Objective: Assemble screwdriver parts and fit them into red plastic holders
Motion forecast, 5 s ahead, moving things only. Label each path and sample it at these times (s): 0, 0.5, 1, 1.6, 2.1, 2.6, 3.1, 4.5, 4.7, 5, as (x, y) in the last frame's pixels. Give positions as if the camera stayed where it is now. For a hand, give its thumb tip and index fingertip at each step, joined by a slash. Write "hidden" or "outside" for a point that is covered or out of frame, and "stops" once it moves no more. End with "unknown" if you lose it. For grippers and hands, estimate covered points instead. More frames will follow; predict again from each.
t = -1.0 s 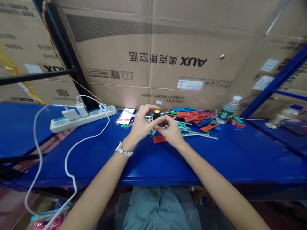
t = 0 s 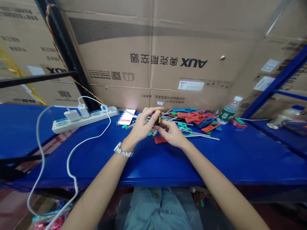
black and yellow screwdriver: (158, 119) (158, 120) (170, 113) (171, 119) (169, 120) (170, 120) (170, 119) hidden hidden hidden
red long-nozzle lighter: (163, 139) (163, 139) (163, 139) (163, 139) (168, 140) (167, 140) (169, 141) (168, 125) (172, 128) (168, 132)
green plastic lighter collar: hidden hidden hidden hidden hidden hidden hidden hidden (181, 146) (174, 150)
silver lighter nozzle tube: hidden hidden hidden (198, 138) (199, 141) (199, 142) (201, 143) hidden (195, 164) (183, 172)
left hand: (159, 112)/(163, 110) (159, 112)/(161, 113) (155, 128)/(151, 133) (154, 140)/(155, 138) (155, 138)/(152, 140) (155, 138)/(154, 138) (155, 139)/(154, 139) (157, 124)/(156, 128) (158, 118)/(157, 123) (158, 123)/(159, 125)
right hand: (152, 127)/(154, 130) (153, 127)/(154, 127) (163, 115)/(163, 117) (165, 120)/(167, 124) (163, 122)/(166, 126) (163, 122)/(166, 125) (164, 122)/(167, 126) (160, 128)/(163, 129) (161, 126)/(160, 125) (161, 130)/(160, 120)

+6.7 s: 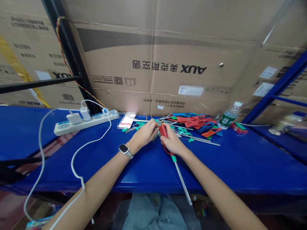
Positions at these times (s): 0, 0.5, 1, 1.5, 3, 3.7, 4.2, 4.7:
left hand: (158, 129)/(159, 129) (159, 129)/(157, 130) (158, 127)/(158, 130) (159, 125)/(156, 128) (159, 119)/(155, 127) (157, 123)/(156, 127) (159, 120)/(155, 128) (157, 123)/(156, 127)
right hand: (161, 138)/(159, 126) (160, 139)/(157, 127) (160, 139)/(158, 127) (159, 137)/(157, 124) (157, 133)/(155, 120) (159, 131)/(156, 120) (155, 133)/(155, 121) (158, 130)/(157, 119)

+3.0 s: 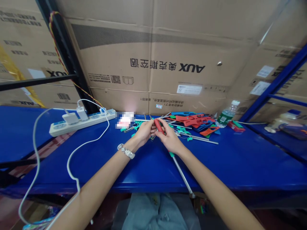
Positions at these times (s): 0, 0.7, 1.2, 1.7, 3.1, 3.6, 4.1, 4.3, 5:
red long-nozzle lighter: (164, 135) (166, 137) (163, 135) (166, 137) (171, 133) (170, 134) (169, 139) (165, 133) (165, 126)
green plastic lighter collar: (172, 154) (174, 155) (171, 155) (173, 154) (177, 150) (177, 150) (175, 145) (172, 136) (170, 120)
silver lighter nozzle tube: (183, 176) (186, 180) (181, 176) (183, 178) (186, 174) (187, 175) (192, 169) (195, 149) (178, 108)
left hand: (158, 118)/(154, 126) (156, 123)/(155, 127) (158, 119)/(154, 127) (156, 122)/(155, 127) (155, 130)/(152, 133) (153, 130)/(156, 128) (166, 140)/(170, 137) (163, 131)/(165, 133) (163, 127)/(161, 130)
right hand: (156, 132)/(154, 119) (158, 130)/(154, 120) (154, 133)/(154, 120) (157, 129)/(156, 118) (162, 124)/(162, 119) (162, 124)/(162, 123) (160, 126)/(159, 129) (160, 121)/(159, 129) (167, 120)/(163, 124)

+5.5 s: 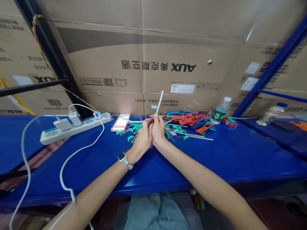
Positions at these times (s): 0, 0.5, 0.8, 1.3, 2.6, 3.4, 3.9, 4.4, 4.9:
red long-nozzle lighter: (152, 121) (154, 121) (154, 121) (156, 121) (133, 147) (122, 139) (147, 134) (156, 131) (155, 129)
silver lighter nozzle tube: (160, 102) (164, 100) (163, 99) (166, 98) (156, 119) (139, 110) (136, 100) (141, 103) (140, 104)
left hand: (154, 124)/(153, 121) (155, 124)/(156, 119) (156, 125)/(156, 121) (157, 127)/(157, 124) (155, 126)/(151, 133) (141, 119)/(136, 126) (142, 105)/(146, 118) (151, 119)/(155, 119) (153, 121)/(154, 119)
right hand: (156, 111)/(152, 117) (160, 112)/(154, 116) (160, 112)/(154, 117) (162, 107)/(157, 112) (157, 105)/(159, 111) (138, 123)/(138, 122) (143, 127)/(145, 128) (150, 124)/(151, 122) (150, 124)/(150, 121)

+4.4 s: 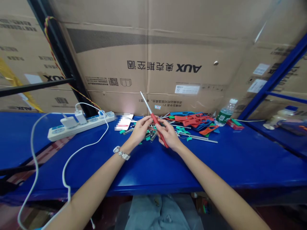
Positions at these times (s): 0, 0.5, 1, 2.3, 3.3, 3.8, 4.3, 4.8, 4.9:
red long-nozzle lighter: (160, 131) (159, 130) (158, 129) (159, 130) (157, 129) (159, 123) (157, 120) stops
silver lighter nozzle tube: (146, 103) (145, 104) (143, 106) (143, 108) (141, 109) (146, 108) (142, 109) hidden hidden
left hand: (155, 119)/(159, 119) (157, 121)/(158, 120) (156, 120)/(155, 121) (156, 123)/(155, 120) (157, 123)/(154, 118) (160, 118)/(159, 116) (158, 111)/(157, 114) (156, 110)/(155, 113) (155, 110)/(154, 113)
right hand: (154, 124)/(155, 122) (154, 124)/(153, 122) (153, 125)/(152, 122) (152, 130)/(150, 119) (153, 130)/(150, 120) (158, 122)/(153, 118) (158, 118)/(154, 116) (162, 116)/(160, 117) (161, 118)/(160, 119)

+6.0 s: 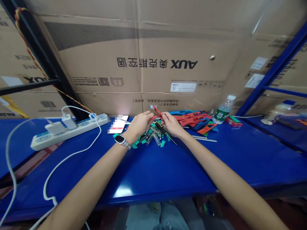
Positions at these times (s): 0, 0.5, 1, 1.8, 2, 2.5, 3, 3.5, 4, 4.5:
red long-nozzle lighter: (151, 120) (137, 116) (152, 122) (183, 111) (183, 107) (180, 116) (181, 117) (181, 117) hidden hidden
red lighter shell half: (160, 114) (162, 116) (157, 119) (183, 110) (184, 106) (182, 113) (183, 113) (183, 113) hidden hidden
left hand: (155, 118)/(152, 124) (147, 112)/(147, 116) (141, 109)/(150, 110) (171, 114)/(170, 114) (170, 114)/(171, 117) (156, 120)/(158, 123) (146, 134)/(144, 136) (153, 142)/(153, 142) (153, 123)/(153, 122) (157, 119)/(156, 116)
right hand: (162, 115)/(158, 115) (163, 116)/(161, 117) (157, 126)/(155, 118) (190, 117)/(185, 112) (192, 110)/(187, 106) (184, 116)/(180, 112) (160, 128)/(158, 128) (158, 137)/(157, 138) (174, 125)/(166, 117) (175, 113)/(172, 110)

